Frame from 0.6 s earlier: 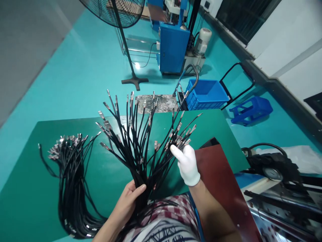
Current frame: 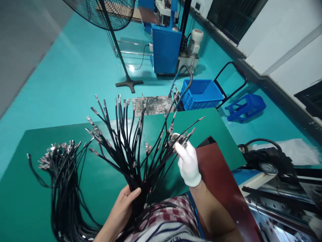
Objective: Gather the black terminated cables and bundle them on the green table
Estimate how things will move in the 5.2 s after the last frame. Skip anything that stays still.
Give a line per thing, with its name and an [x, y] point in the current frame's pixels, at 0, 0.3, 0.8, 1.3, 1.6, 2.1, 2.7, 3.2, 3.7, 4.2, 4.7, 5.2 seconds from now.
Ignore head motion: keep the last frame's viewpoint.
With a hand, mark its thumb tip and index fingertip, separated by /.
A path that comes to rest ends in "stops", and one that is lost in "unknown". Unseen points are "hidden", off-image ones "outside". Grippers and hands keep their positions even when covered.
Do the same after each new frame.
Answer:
bundle of black cables with metal terminals: [137, 182] [137, 182] [137, 184] [137, 184] [137, 184] [137, 184] [140, 185] [138, 185] [137, 186] [141, 189] [145, 196] [144, 200]
left hand: [143, 186]/[147, 184] [143, 188]/[145, 184] [142, 189]/[145, 185] [142, 189]/[144, 185] [141, 190]/[145, 184] [142, 189]/[144, 185] [141, 189]/[143, 185] [143, 188]/[146, 184] [142, 188]/[146, 183] [148, 191]/[152, 179] [139, 181]/[143, 159] [136, 123]/[143, 115]
right hand: [175, 143]/[173, 135] [184, 137]/[176, 132] [169, 135]/[167, 131] [176, 134]/[172, 131] [178, 135]/[174, 134] [187, 134]/[185, 127] [216, 127]/[209, 124] [202, 133]/[195, 130] [177, 146]/[175, 144] [166, 155]/[156, 138] [138, 168]/[134, 165] [141, 175]/[140, 162]

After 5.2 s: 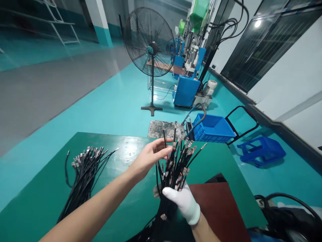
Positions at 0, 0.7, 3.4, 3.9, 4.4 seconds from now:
bundle of black cables with metal terminals: [164, 214] [166, 214] [129, 240] outside outside
left hand: [172, 147]/[173, 141] [177, 146]/[178, 144] [126, 179]/[126, 179] outside outside
right hand: [162, 190]/[160, 180] [164, 190]/[159, 183] [159, 169]/[160, 168] [160, 194]/[161, 194] [136, 196]/[138, 196]

